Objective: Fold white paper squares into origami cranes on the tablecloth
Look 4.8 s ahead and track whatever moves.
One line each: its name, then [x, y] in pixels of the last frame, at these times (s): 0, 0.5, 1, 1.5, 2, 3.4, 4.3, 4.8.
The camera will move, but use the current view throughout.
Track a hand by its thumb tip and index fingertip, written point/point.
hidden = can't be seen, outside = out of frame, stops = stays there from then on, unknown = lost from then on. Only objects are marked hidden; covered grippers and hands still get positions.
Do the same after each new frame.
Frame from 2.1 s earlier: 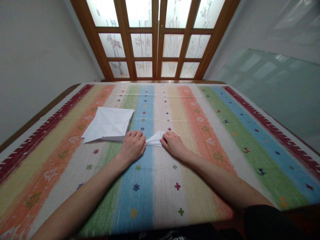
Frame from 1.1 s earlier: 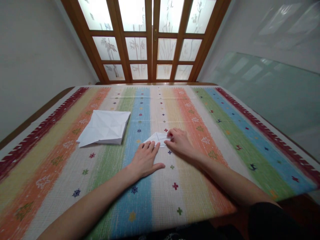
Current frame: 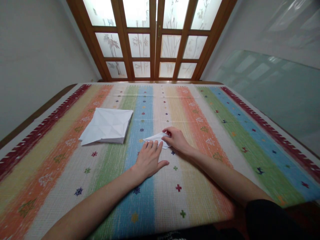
partly folded white paper crane: [158, 139] [161, 138] [161, 138] [161, 138] [161, 138] [168, 138] [166, 140] [163, 141]
left hand: [169, 162]/[163, 143] [169, 162]/[166, 143] [166, 160]/[165, 143] [165, 160]/[164, 143] [163, 159]/[163, 143] [163, 142]/[163, 141] [162, 135]/[158, 138] [159, 146]/[160, 145]
right hand: [163, 137]/[162, 133] [166, 135]/[164, 134] [165, 135]/[163, 137] [165, 138]/[161, 140] [166, 140]/[163, 140] [186, 132]/[182, 130] [184, 138]/[176, 132] [166, 150]/[165, 144]

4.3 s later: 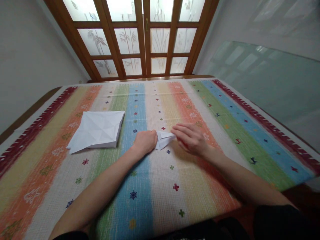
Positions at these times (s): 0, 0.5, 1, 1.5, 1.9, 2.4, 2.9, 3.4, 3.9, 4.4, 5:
partly folded white paper crane: [161, 139] [158, 140] [156, 139] stops
left hand: [156, 134]/[153, 137] [154, 146]/[155, 144] [152, 147]/[149, 148] [149, 141]/[147, 143] [149, 143]/[145, 144] [148, 141]/[144, 143] [146, 139]/[141, 141] [163, 165]/[156, 143] [168, 167]/[161, 142] [169, 166]/[159, 141] [163, 165]/[158, 143]
right hand: [178, 136]/[170, 131] [162, 149]/[160, 143] [157, 152]/[161, 147] [158, 139]/[162, 144] [157, 146]/[160, 145] [158, 141]/[163, 145] [159, 140]/[163, 144] [159, 140]/[162, 141] [162, 138]/[161, 129] [159, 136]/[158, 139] [158, 135]/[158, 138]

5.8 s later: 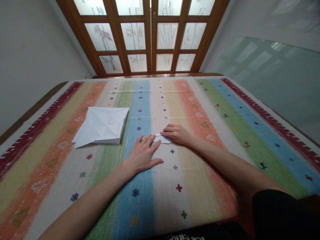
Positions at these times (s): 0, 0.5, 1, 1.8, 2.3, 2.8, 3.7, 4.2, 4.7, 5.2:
partly folded white paper crane: [159, 138] [160, 138] [162, 137] [159, 138] [158, 138] [158, 139] [158, 138] [165, 129] [159, 128] [157, 130]
left hand: [163, 161]/[160, 142] [163, 160]/[160, 142] [162, 160]/[159, 142] [148, 135]/[148, 136] [147, 138]/[146, 140] [147, 138]/[146, 141] [150, 145]/[152, 139] [159, 137]/[162, 134] [155, 128]/[151, 123] [155, 129]/[151, 126]
right hand: [164, 135]/[160, 136] [164, 138]/[162, 137] [171, 128]/[167, 130] [165, 141]/[160, 136] [162, 138]/[159, 135] [161, 136]/[161, 138] [166, 135]/[159, 136] [177, 129]/[181, 123] [159, 127]/[159, 124] [158, 131]/[164, 126]

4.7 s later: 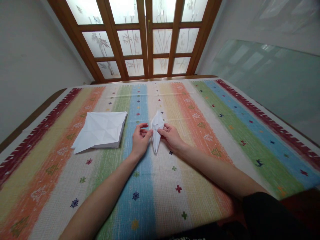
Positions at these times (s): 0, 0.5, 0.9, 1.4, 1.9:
partly folded white paper crane: [157, 131] [155, 132] [153, 132] [153, 127] [153, 124]
left hand: [153, 131]/[148, 126] [153, 132]/[149, 129] [152, 130]/[151, 133] [153, 132]/[152, 132] [152, 131]/[152, 128]
right hand: [156, 130]/[157, 126] [156, 133]/[162, 128] [155, 132]/[161, 130] [155, 134]/[155, 134] [155, 136]/[149, 131]

